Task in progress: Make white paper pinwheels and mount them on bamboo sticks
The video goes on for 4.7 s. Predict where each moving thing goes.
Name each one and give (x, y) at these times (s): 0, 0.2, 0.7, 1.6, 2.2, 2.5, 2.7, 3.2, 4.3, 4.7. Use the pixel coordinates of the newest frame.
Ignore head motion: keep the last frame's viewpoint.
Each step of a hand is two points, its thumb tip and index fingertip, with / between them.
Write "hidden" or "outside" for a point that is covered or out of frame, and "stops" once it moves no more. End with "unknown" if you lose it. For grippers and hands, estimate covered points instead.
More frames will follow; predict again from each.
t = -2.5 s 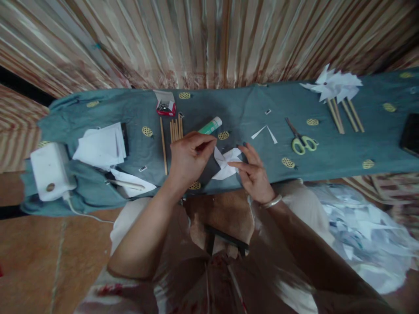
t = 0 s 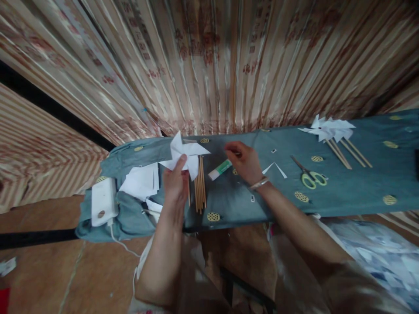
white paper pinwheel: (184, 156) (165, 152) (175, 152) (179, 153) (179, 153) (174, 153) (167, 152) (168, 152) (230, 176) (251, 186)
left hand: (188, 154)/(185, 154) (168, 151)/(167, 152) (177, 151)/(176, 153) (180, 153)/(178, 151) (180, 154)/(177, 150) (174, 154)/(173, 149) (168, 153)/(167, 151) (169, 152)/(169, 152) (232, 176)/(227, 176) (254, 184)/(248, 188)
right hand: (226, 152)/(223, 148) (200, 150)/(195, 149) (188, 150)/(185, 146) (183, 149)/(183, 145) (190, 147)/(191, 144) (218, 147)/(215, 148) (211, 148)/(208, 149) (193, 157)/(190, 155) (255, 188)/(256, 190) (263, 197)/(256, 192)

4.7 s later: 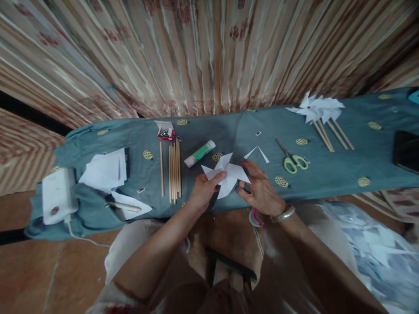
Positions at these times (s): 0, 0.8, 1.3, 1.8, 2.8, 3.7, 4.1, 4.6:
left hand: (229, 172)/(225, 176) (233, 177)/(230, 175) (235, 181)/(232, 180) stops
right hand: (241, 185)/(235, 180) (242, 185)/(241, 186) (238, 183)/(236, 184) (238, 183)/(236, 184) (237, 183)/(235, 185) (236, 181)/(238, 181) (234, 181)/(234, 176) (233, 181)/(235, 179)

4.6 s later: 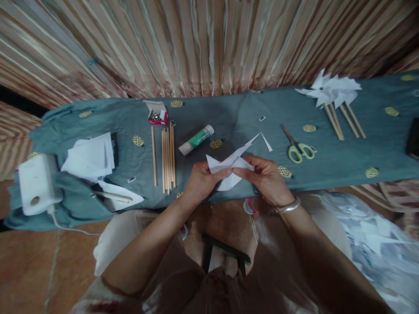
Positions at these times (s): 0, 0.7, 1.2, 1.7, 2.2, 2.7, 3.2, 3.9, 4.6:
white paper pinwheel: (231, 167) (230, 168) (230, 167) (225, 165) (229, 159) (233, 160) (235, 204) (219, 192) (216, 191)
bamboo stick: (154, 156) (154, 156) (154, 156) (154, 156) (152, 158) (141, 152) (213, 219) (218, 212) (220, 213)
left hand: (234, 170)/(230, 170) (232, 169)/(230, 167) (233, 169)/(228, 164) (229, 165)/(224, 162) (154, 145)/(153, 137) (146, 146)/(148, 142) (220, 208)/(219, 211) (219, 202)/(220, 218) (218, 203)/(221, 219)
right hand: (233, 170)/(235, 168) (231, 170)/(232, 167) (230, 171)/(230, 168) (226, 166)/(223, 162) (230, 160)/(227, 156) (236, 163)/(234, 157) (238, 203)/(236, 204) (226, 189)/(220, 190) (225, 187)/(220, 188)

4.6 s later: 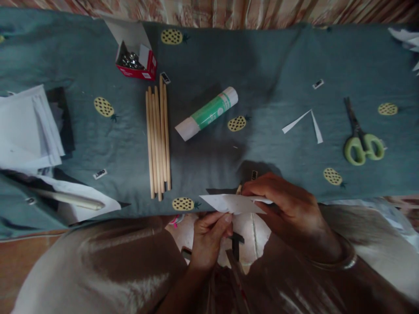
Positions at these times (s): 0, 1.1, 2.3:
white paper pinwheel: (234, 204) (231, 188) (231, 186)
bamboo stick: (229, 220) (228, 243) (228, 246)
left hand: (230, 212)/(232, 230) (240, 226)/(238, 212) (239, 229)/(237, 219)
right hand: (248, 199)/(241, 200) (235, 184)/(244, 186) (227, 188)/(238, 181)

